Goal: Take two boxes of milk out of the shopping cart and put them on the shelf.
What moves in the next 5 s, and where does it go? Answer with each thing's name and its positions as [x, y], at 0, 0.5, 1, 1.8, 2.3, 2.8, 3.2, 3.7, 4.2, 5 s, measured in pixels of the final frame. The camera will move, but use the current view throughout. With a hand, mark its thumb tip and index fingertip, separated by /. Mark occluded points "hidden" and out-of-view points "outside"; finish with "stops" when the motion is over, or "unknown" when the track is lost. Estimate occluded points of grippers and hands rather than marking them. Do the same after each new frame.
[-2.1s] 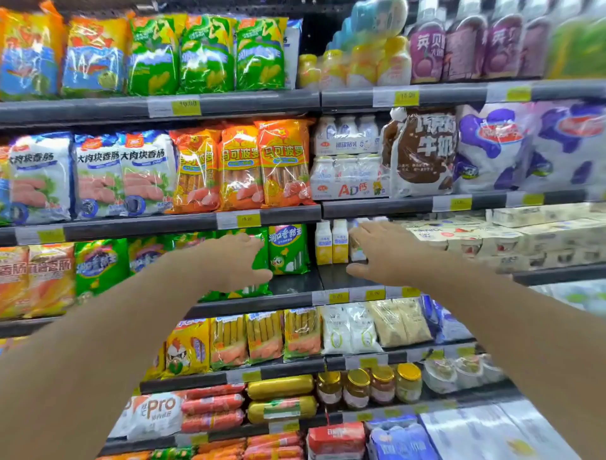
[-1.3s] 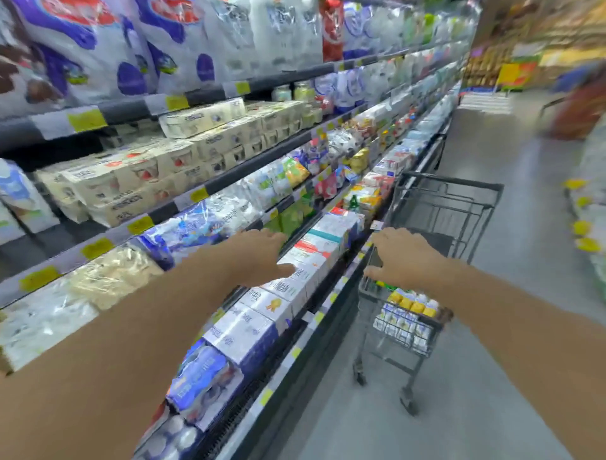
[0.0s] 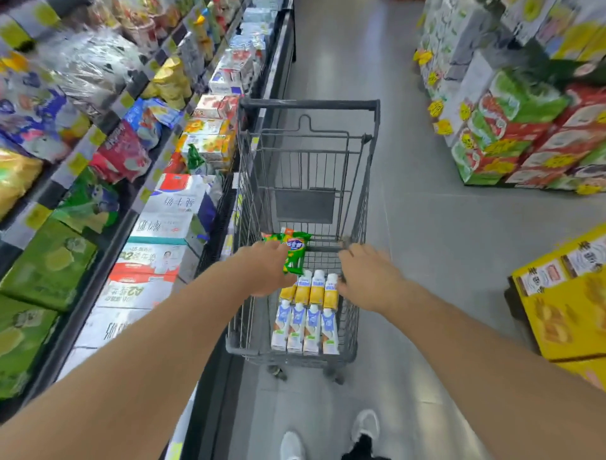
blue and white milk carton: [281, 326] [281, 326] [281, 326] [282, 329] [265, 276] [129, 219] hidden hidden hidden hidden
blue and white milk carton: [329, 332] [329, 332] [329, 332] [324, 335] [312, 275] [227, 187] outside hidden hidden hidden
left hand: [296, 275]/[284, 247] [301, 288]/[288, 280] [295, 321]/[281, 317] [294, 327]/[273, 331] [278, 277]/[261, 279] [158, 216]/[135, 231] outside unknown
right hand: [338, 279]/[343, 259] [331, 285]/[333, 274] [322, 320]/[336, 316] [313, 326]/[335, 328] [300, 273]/[315, 271] [206, 193]/[227, 166] outside unknown

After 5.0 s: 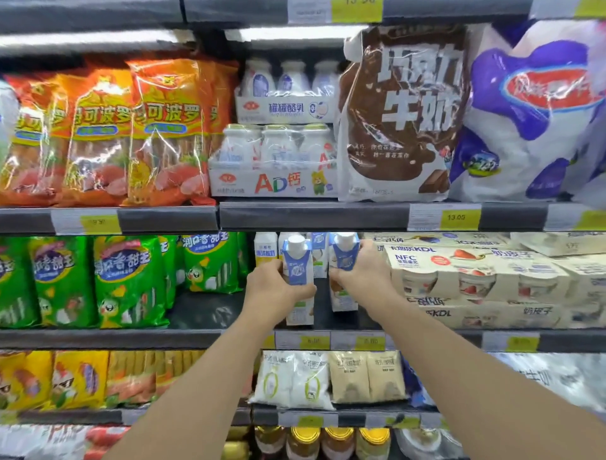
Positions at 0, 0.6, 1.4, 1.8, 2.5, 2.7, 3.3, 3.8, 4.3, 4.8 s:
blue and white milk carton: [298, 280] [302, 270] [316, 264] [317, 251] stops
blue and white milk carton: [344, 271] [344, 265] [346, 264] [347, 252] stops
left hand: [314, 289]/[298, 279] [318, 277]/[303, 268] [328, 282]/[312, 270] [309, 291]/[288, 285] outside outside unknown
right hand: [333, 270]/[350, 253] [335, 263]/[351, 246] [338, 262]/[356, 259] [352, 270]/[364, 273] outside unknown

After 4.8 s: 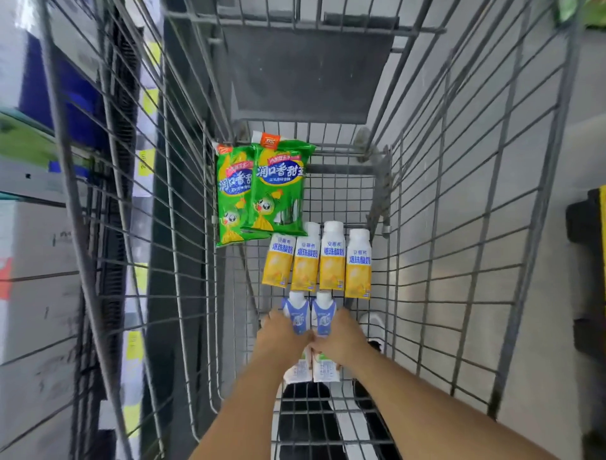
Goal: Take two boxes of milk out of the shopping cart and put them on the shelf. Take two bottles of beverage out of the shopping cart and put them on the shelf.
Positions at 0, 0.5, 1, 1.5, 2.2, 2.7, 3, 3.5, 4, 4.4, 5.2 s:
blue and white milk carton: [325, 337] [337, 331] hidden hidden hidden hidden hidden hidden hidden hidden hidden
left hand: [313, 333]/[286, 321] [305, 343]/[294, 329] unknown
right hand: [303, 344]/[319, 330] [307, 350]/[324, 317] unknown

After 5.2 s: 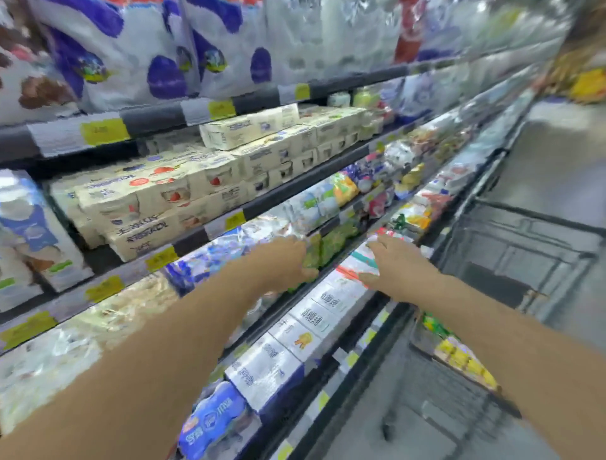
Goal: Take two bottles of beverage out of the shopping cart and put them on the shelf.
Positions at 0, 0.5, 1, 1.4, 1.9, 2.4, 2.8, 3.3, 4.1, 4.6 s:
yellow and white drink bottle: [445, 349] [445, 349] [445, 349] [445, 349] [445, 349] [448, 351] [457, 339] [476, 253] [345, 239] [100, 362]
yellow and white drink bottle: [489, 377] [489, 377] [489, 377] [489, 377] [489, 377] [492, 377] [500, 352] [511, 254] [397, 222] [192, 309]
left hand: [316, 271]/[303, 248] [527, 287]/[506, 270] [525, 286]/[513, 273] [483, 326]/[469, 323] [458, 349]/[444, 341] [457, 351]/[441, 344] [465, 338]/[459, 336] [490, 254]/[473, 253] [369, 232]/[343, 236] [141, 347]/[93, 363]
right hand: [355, 273]/[369, 247] [560, 300]/[573, 287] [553, 294]/[560, 290] [511, 334]/[514, 333] [491, 371]/[502, 374] [487, 381]/[501, 380] [489, 353]/[508, 351] [503, 261]/[519, 249] [395, 239]/[400, 213] [182, 347]/[191, 300]

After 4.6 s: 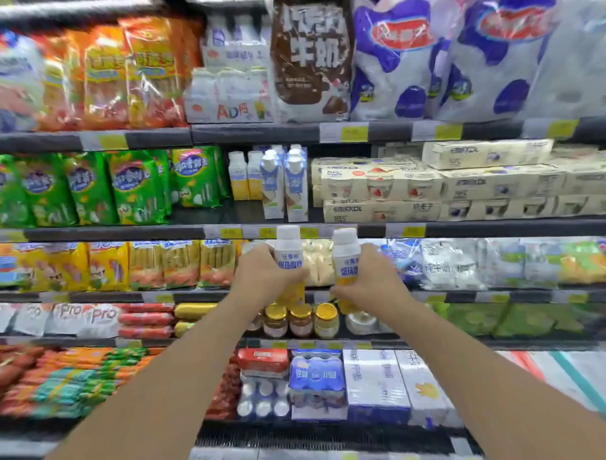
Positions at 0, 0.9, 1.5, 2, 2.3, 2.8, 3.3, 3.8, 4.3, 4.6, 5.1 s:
yellow and white drink bottle: [290, 266] [200, 199] [219, 190] [231, 188] [233, 187] stops
yellow and white drink bottle: [347, 269] [235, 195] [239, 189] [253, 186] stops
left hand: [311, 270]/[287, 263] [214, 199]/[193, 195] [226, 190]/[211, 184] [234, 192]/[219, 181] [238, 191]/[220, 181] [242, 188]/[224, 180] [241, 188]/[226, 179] [242, 189]/[226, 180] [228, 200]/[213, 187] [223, 216]/[217, 210] [383, 334]/[382, 306]
right hand: [330, 287]/[350, 262] [218, 209]/[238, 186] [230, 199]/[243, 183] [244, 201]/[252, 196] [244, 201]/[256, 192] [235, 205]/[251, 190] [232, 209]/[258, 191] [232, 209]/[257, 192] [229, 212]/[242, 204] [230, 214]/[242, 208] [430, 356]/[453, 348]

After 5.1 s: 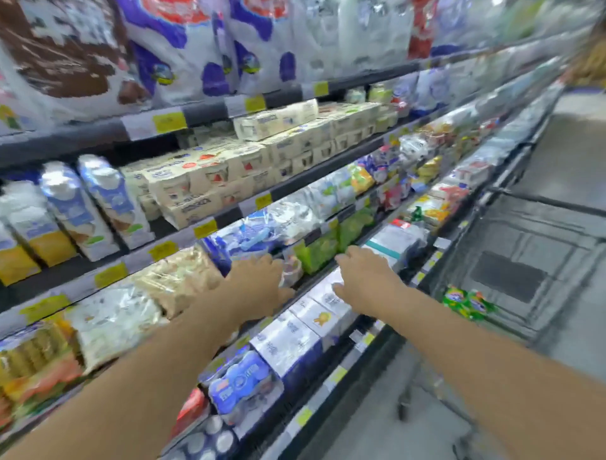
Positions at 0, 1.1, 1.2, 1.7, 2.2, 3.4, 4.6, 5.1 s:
yellow and white drink bottle: hidden [477, 338] [477, 338] [477, 338] [479, 337] [466, 208] [155, 308] outside
yellow and white drink bottle: hidden [493, 345] [493, 345] [493, 345] [491, 348] [504, 210] [223, 279] [74, 276]
left hand: [294, 289]/[279, 270] [502, 264]/[491, 254] [502, 271]/[490, 262] [485, 325]/[477, 320] [482, 340]/[469, 339] [475, 211]/[460, 210] [172, 299]/[142, 307] [20, 303]/outside
right hand: [332, 280]/[340, 265] [546, 275]/[545, 268] [543, 282]/[542, 277] [501, 330]/[505, 334] [481, 345]/[496, 352] [494, 216]/[504, 212] [223, 303]/[218, 279] [64, 312]/[77, 275]

